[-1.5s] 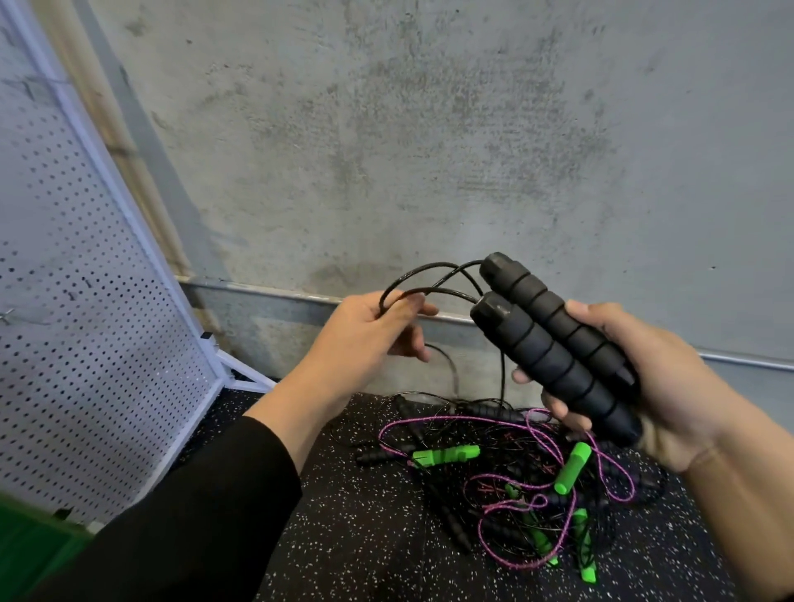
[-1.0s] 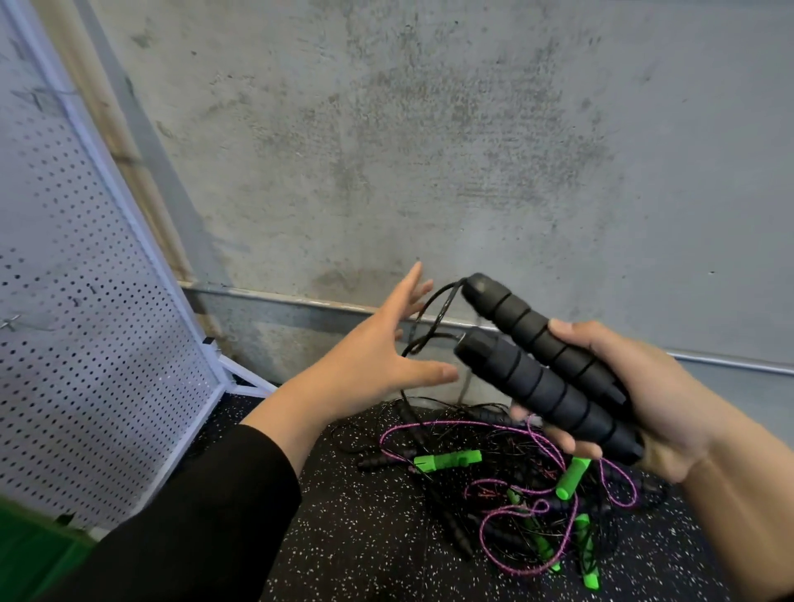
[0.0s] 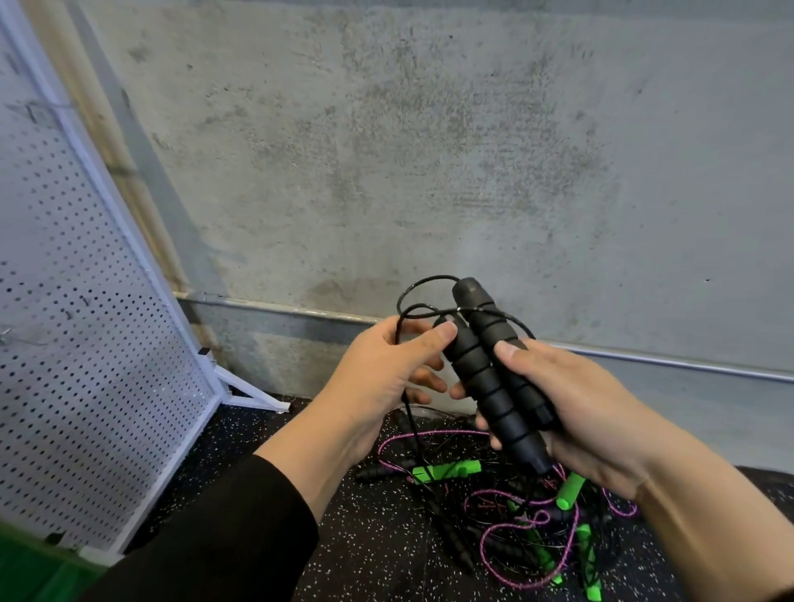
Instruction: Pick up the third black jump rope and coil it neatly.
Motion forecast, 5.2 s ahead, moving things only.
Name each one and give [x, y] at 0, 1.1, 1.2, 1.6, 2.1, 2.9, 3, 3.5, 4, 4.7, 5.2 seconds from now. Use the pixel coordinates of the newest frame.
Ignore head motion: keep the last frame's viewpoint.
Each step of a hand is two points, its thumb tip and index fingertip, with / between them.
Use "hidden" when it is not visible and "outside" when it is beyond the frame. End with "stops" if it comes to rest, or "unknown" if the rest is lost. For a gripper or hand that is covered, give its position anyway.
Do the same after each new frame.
black jump rope with foam handles: [494, 366] [500, 373] [483, 368] [458, 368] [469, 367] [499, 342] [493, 345] [453, 352] [457, 365] [465, 352] [443, 353]
left hand: [454, 325]/[441, 332] [335, 285]/[353, 316] [438, 323]/[440, 374] [429, 328]/[423, 354] [439, 333]/[437, 363] [450, 332]/[466, 361] [453, 351]/[456, 381] [445, 312]/[447, 371] [446, 337]/[427, 359] [443, 338]/[440, 390] [427, 322]/[443, 363]
right hand: [494, 350]/[463, 350] [495, 358]/[484, 364] [480, 353]/[470, 356] [470, 376]/[449, 361] [468, 362]/[442, 354] [516, 312]/[449, 332] [511, 317]/[460, 339] [438, 376]/[431, 322] [486, 327]/[457, 370] [473, 346]/[465, 313] [437, 382]/[429, 318]

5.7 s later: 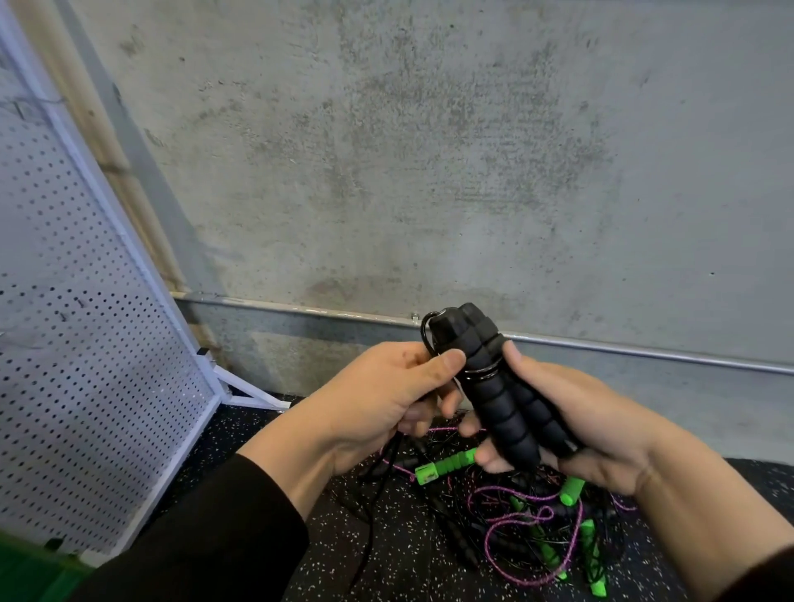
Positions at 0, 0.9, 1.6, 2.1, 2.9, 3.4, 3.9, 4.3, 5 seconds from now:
black jump rope with foam handles: [493, 382] [460, 373] [470, 351] [481, 327] [457, 350] [480, 325] [455, 335] [428, 350] [454, 328]
left hand: [463, 355]/[458, 383] [441, 341]/[448, 387] [429, 313]/[433, 355] [434, 349]/[456, 355] [448, 329]/[434, 365] [427, 324]/[434, 370] [416, 316]/[429, 359] [421, 316]/[418, 348] [437, 321]/[430, 353]
right hand: [492, 345]/[453, 396] [442, 402]/[438, 337] [499, 335]/[441, 356] [501, 329]/[482, 312] [491, 335]/[438, 377] [505, 329]/[484, 322] [467, 358]/[457, 319] [424, 387]/[432, 312] [487, 328]/[456, 342]

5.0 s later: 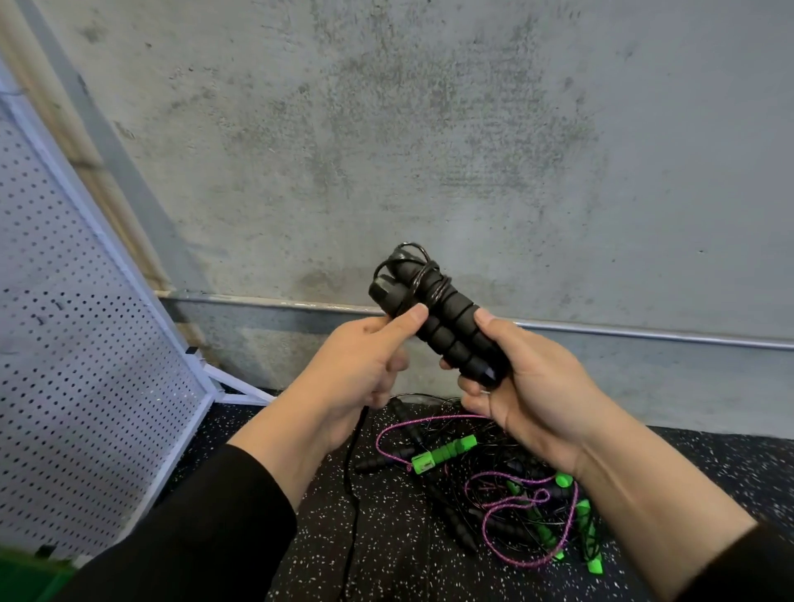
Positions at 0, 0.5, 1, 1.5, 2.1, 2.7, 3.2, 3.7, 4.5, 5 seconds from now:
black jump rope with foam handles: [439, 315] [437, 315] [421, 331] [435, 313] [429, 331] [430, 327] [448, 305] [419, 328] [429, 334] [442, 316]
left hand: [421, 308]/[415, 341] [415, 302]/[427, 341] [406, 297]/[409, 339] [405, 293]/[421, 339] [420, 304]/[433, 350] [426, 320]/[421, 354] [411, 294]/[432, 342] [409, 296]/[406, 359] [422, 314]/[412, 345] [428, 323]/[426, 350]
right hand: [473, 314]/[442, 329] [445, 345]/[441, 312] [453, 319]/[449, 312] [477, 309]/[429, 330] [434, 355]/[436, 325] [473, 315]/[413, 355] [484, 312]/[462, 309] [428, 365]/[431, 328] [474, 307]/[437, 335] [476, 318]/[460, 316]

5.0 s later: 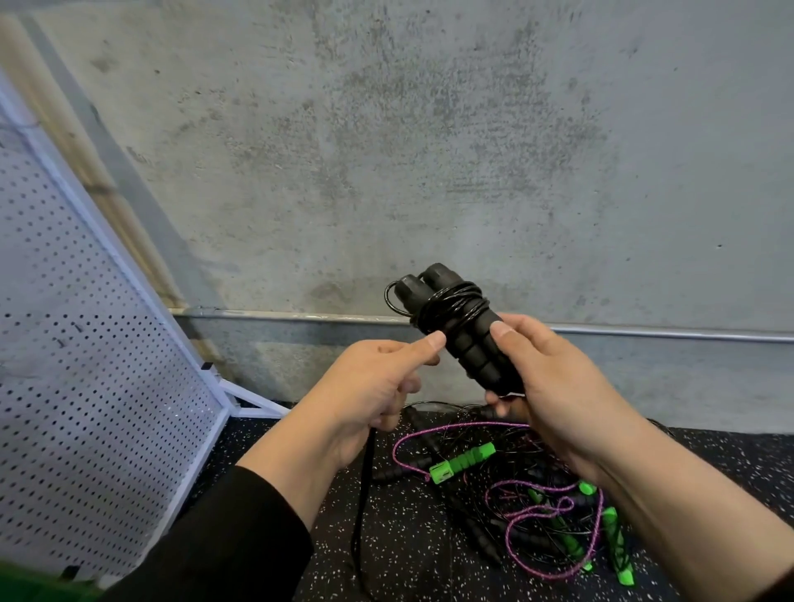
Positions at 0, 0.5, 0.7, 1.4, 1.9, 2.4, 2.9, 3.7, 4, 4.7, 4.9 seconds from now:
black jump rope with foam handles: [457, 325] [435, 338] [440, 341] [460, 347] [470, 321] [438, 345] [462, 338] [463, 337] [459, 329] [467, 351] [464, 353]
left hand: [443, 333]/[441, 360] [436, 313]/[434, 352] [445, 318]/[435, 350] [446, 323]/[444, 361] [438, 316]/[453, 366] [431, 317]/[436, 365] [443, 321]/[449, 361] [433, 321]/[431, 357] [426, 311]/[448, 359] [438, 312]/[437, 362] [440, 313]/[444, 362]
right hand: [492, 326]/[475, 325] [430, 369]/[443, 343] [445, 358]/[446, 321] [490, 327]/[442, 368] [498, 319]/[484, 309] [443, 375]/[446, 326] [461, 367]/[470, 333] [490, 337]/[453, 345] [472, 351]/[467, 299] [492, 333]/[449, 369] [471, 367]/[452, 363]

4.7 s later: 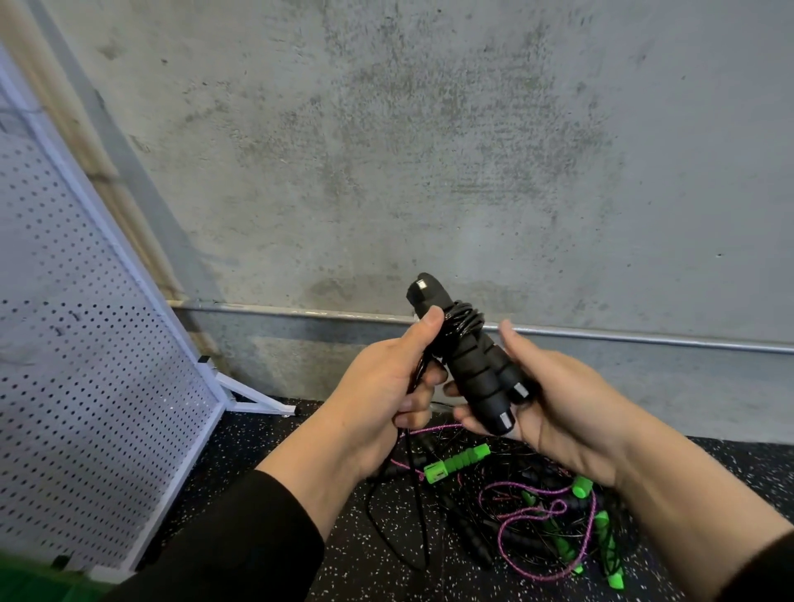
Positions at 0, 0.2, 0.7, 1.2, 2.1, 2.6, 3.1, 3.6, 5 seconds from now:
black jump rope with foam handles: [469, 351] [465, 353] [461, 349] [485, 326] [465, 349] [480, 356] [490, 355] [470, 350] [487, 347]
left hand: [441, 311]/[439, 361] [443, 312]/[445, 361] [441, 334]/[431, 365] [446, 331]/[451, 365] [447, 324]/[451, 360] [457, 332]/[460, 366] [473, 388]/[478, 374] [423, 353]/[439, 372] [405, 303]/[401, 288]
right hand: [494, 333]/[450, 368] [472, 366]/[453, 363] [474, 337]/[472, 334] [497, 321]/[492, 303] [442, 373]/[483, 304] [466, 343]/[471, 334] [483, 334]/[480, 316] [450, 351]/[467, 323] [489, 317]/[472, 323]

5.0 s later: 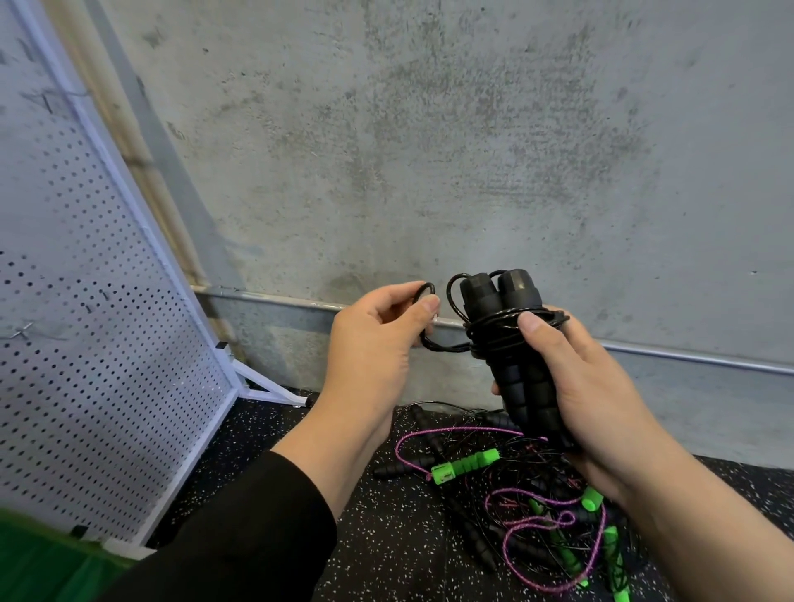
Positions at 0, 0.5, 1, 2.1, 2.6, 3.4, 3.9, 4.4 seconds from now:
black jump rope with foam handles: [516, 351] [512, 355] [524, 356] [504, 361] [502, 361] [501, 372] [508, 368] [492, 371]
left hand: [434, 302]/[431, 286] [436, 301]/[446, 265] [456, 313]/[456, 287] [452, 320]/[457, 327] [470, 328]/[475, 330] [466, 352]/[478, 321] [470, 348]/[493, 313] [432, 315]/[442, 331]
right hand: [522, 321]/[501, 326] [530, 315]/[484, 329] [541, 309]/[480, 325] [507, 333]/[485, 337] [486, 333]/[483, 335] [499, 342]/[482, 345] [514, 325]/[490, 340] [510, 330]/[490, 325]

